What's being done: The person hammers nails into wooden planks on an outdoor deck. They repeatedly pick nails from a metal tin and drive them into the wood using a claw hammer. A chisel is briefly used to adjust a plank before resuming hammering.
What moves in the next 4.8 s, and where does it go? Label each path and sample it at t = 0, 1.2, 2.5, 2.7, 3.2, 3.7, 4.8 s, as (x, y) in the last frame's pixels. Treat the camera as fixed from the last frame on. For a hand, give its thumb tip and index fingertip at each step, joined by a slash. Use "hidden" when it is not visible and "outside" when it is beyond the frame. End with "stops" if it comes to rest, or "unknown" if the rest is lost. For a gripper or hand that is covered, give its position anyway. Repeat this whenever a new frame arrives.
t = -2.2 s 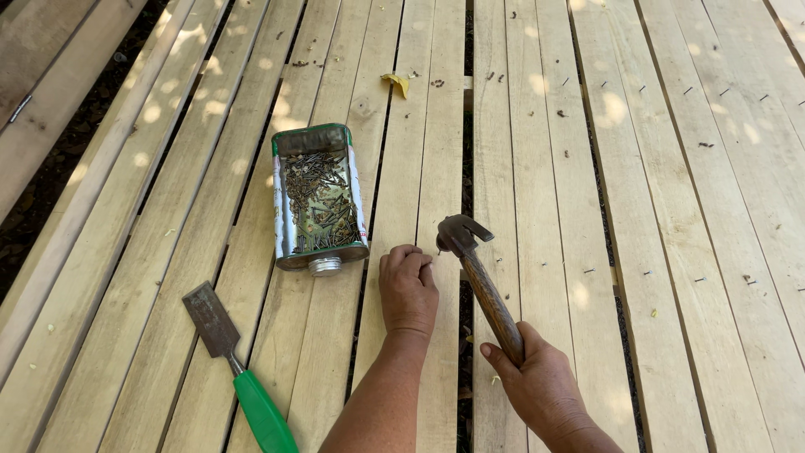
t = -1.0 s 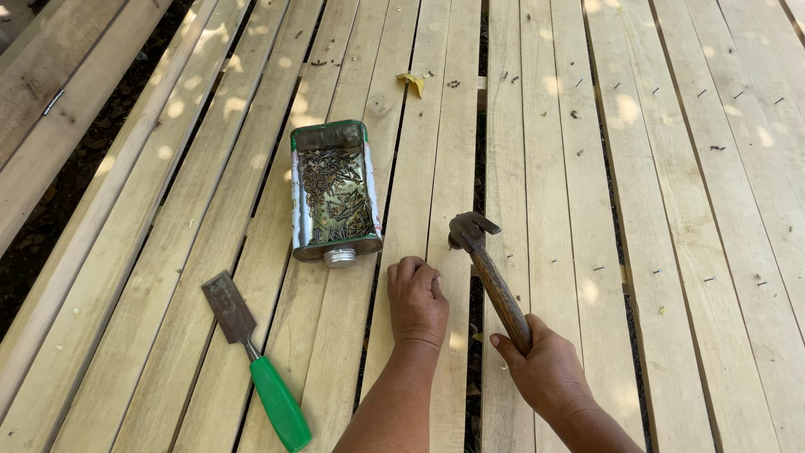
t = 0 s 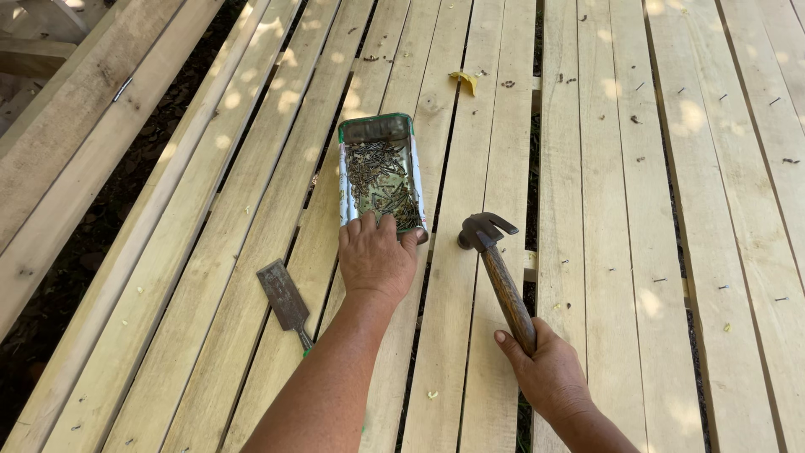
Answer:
claw hammer with wooden handle: (501, 279) (501, 284) (504, 283) (503, 283) (504, 283) (504, 283) (520, 274)
cut-open metal tin of nails: (381, 179) (319, 189) stops
left hand: (418, 226)/(389, 229) (344, 192)/(348, 190) (345, 185)/(342, 186) (342, 184)/(339, 185) (344, 188)/(348, 177) (347, 194)/(346, 188) (449, 234)/(449, 234)
right hand: (495, 332)/(517, 348) (495, 338)/(515, 354) (496, 337)/(518, 349) (494, 336)/(516, 352) (495, 336)/(518, 349) (495, 336)/(519, 348) (511, 327)/(526, 348)

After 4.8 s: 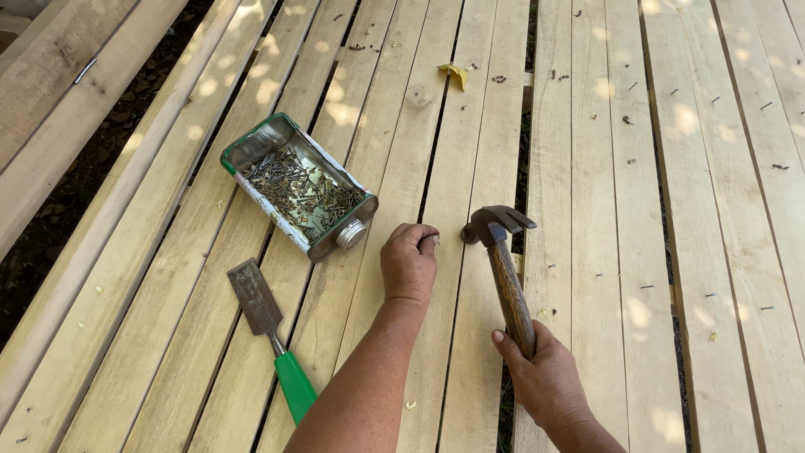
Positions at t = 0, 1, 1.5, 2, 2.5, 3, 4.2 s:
claw hammer with wooden handle: (506, 277) (495, 277) (492, 282) (504, 270) (480, 283) (490, 277) (488, 273)
left hand: (434, 234)/(434, 234) (443, 245)/(440, 246) (443, 243)/(440, 246) (434, 275)/(435, 274) (433, 274)/(436, 274) (436, 274)/(439, 273) (325, 204)/(329, 202)
right hand: (495, 332)/(510, 352) (490, 337)/(508, 360) (487, 342)/(508, 364) (488, 333)/(505, 350) (478, 334)/(498, 356) stops

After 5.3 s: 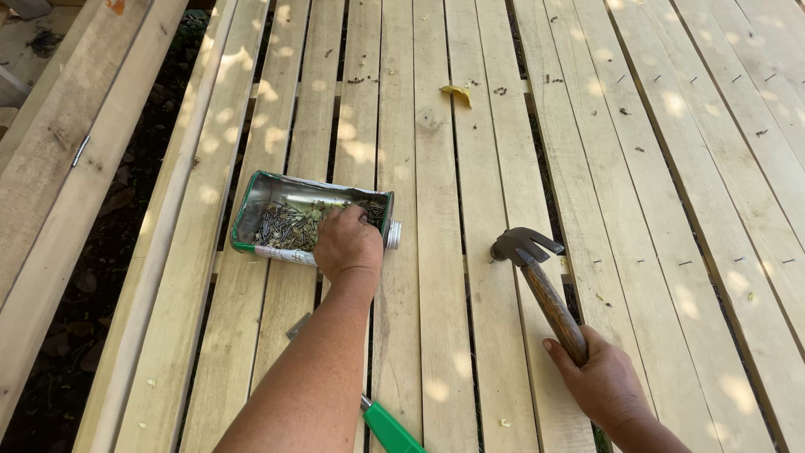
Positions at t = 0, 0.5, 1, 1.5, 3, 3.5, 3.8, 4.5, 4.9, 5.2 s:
claw hammer with wooden handle: (541, 291) (543, 299) (541, 297) (538, 295) (496, 306) (491, 303) (495, 296) (501, 298) (502, 299) (494, 294)
cut-open metal tin of nails: (314, 220) (311, 199) stops
small steel nail: hidden hidden (359, 198) (435, 256) (441, 266) (441, 264) (442, 263) (442, 263) (442, 263) hidden
left hand: (359, 223)/(365, 220) (353, 204)/(354, 198) (358, 197)/(358, 195) (433, 255)/(434, 255) (440, 266)/(437, 266) (437, 267)/(434, 268) (425, 287)/(423, 281) (425, 311)/(428, 304) stops
right hand: (545, 342)/(567, 361) (545, 350)/(567, 367) (542, 350)/(566, 372) (541, 348)/(564, 367) (499, 362)/(519, 378) (490, 358)/(510, 376) (496, 349)/(515, 373) (485, 355)/(498, 362) stops

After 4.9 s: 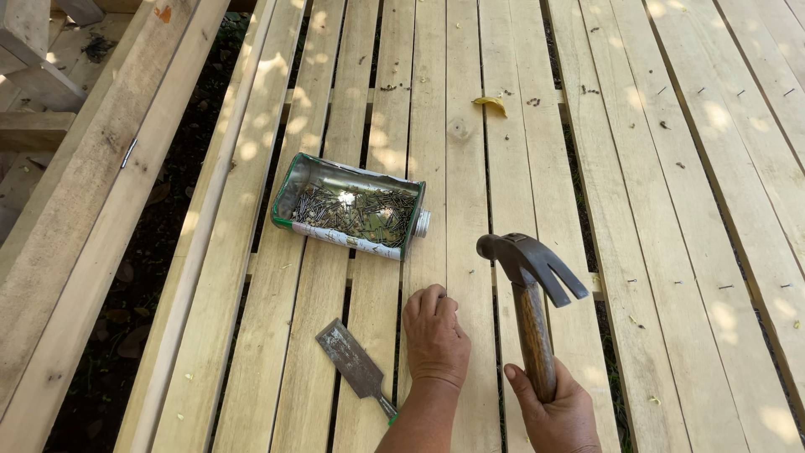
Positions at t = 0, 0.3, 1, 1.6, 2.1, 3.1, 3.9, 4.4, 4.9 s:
claw hammer with wooden handle: (530, 310) (521, 304) (519, 307) (512, 304) (530, 301) (518, 312) (519, 311) stops
left hand: (451, 317)/(455, 311) (451, 315)/(455, 309) (455, 314)/(457, 306) (457, 317)/(460, 305) (455, 316)/(458, 306) (396, 235)/(401, 206) (385, 216)/(392, 208) (369, 217)/(378, 207) (386, 202)/(391, 197)

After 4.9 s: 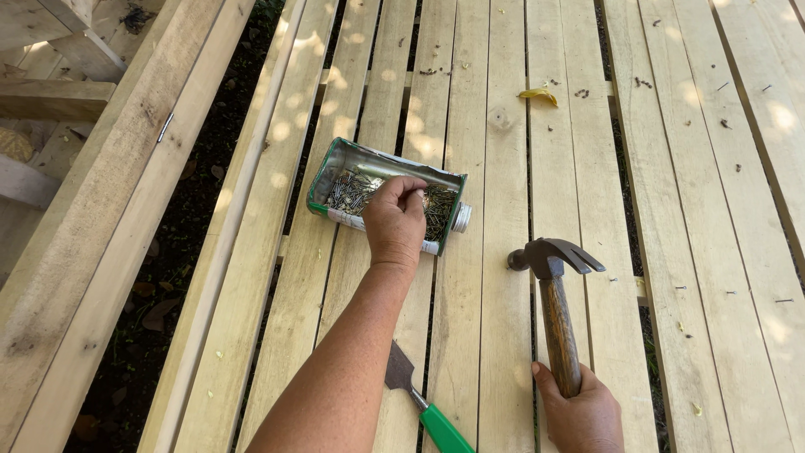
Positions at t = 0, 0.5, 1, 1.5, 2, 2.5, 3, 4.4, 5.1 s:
claw hammer with wooden handle: (555, 310) (550, 303) (521, 303) (519, 304) (518, 304) (519, 302) (504, 303) (519, 287) (510, 296)
cut-open metal tin of nails: (387, 195) (376, 164) stops
small steel nail: (421, 193) (459, 218) (456, 258) (458, 259) (461, 260) (461, 260) (459, 261) hidden hidden
left hand: (419, 190)/(426, 186) (459, 213)/(461, 214) (454, 253)/(455, 256) (459, 261)/(460, 258) (463, 263)/(462, 261) (464, 263)/(461, 261) (459, 265)/(456, 262) (448, 287)/(447, 286) (447, 286)/(447, 284)
right hand: (536, 365)/(551, 387) (532, 361)/(550, 379) (509, 358)/(531, 369) (507, 361)/(528, 383) (508, 361)/(527, 377) (508, 359)/(527, 376) (505, 362)/(528, 384) (503, 349)/(521, 371) (499, 356)/(515, 379)

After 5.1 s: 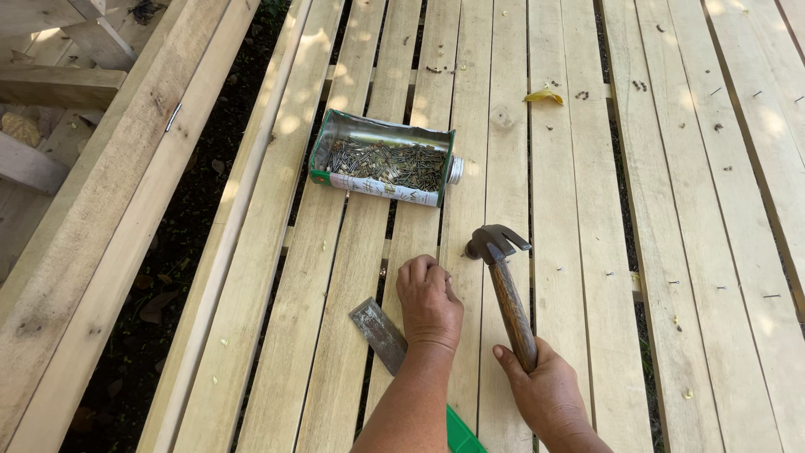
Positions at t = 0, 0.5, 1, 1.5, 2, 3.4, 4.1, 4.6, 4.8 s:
claw hammer with wooden handle: (508, 292) (509, 287) (512, 293) (511, 303) (507, 304) (510, 302) (512, 297) (489, 296) (485, 298)
cut-open metal tin of nails: (382, 159) (382, 159) (382, 159) (383, 167) (381, 182) (385, 171) stops
small steel nail: hidden hidden hidden hidden hidden (405, 180) (414, 245) stops
left hand: (447, 281)/(447, 279) (445, 301)/(446, 279) (414, 194)/(391, 139) (410, 191)/(396, 200) (417, 208)/(410, 204) (404, 178)/(407, 177) (413, 242)/(414, 242) (413, 244)/(412, 242) (417, 250)/(416, 248)
right hand: (497, 349)/(513, 372) (497, 343)/(515, 368) (504, 356)/(521, 366) (503, 364)/(520, 372) (499, 364)/(516, 373) (502, 361)/(517, 374) (505, 357)/(521, 369) (482, 355)/(501, 368) (478, 354)/(498, 367)

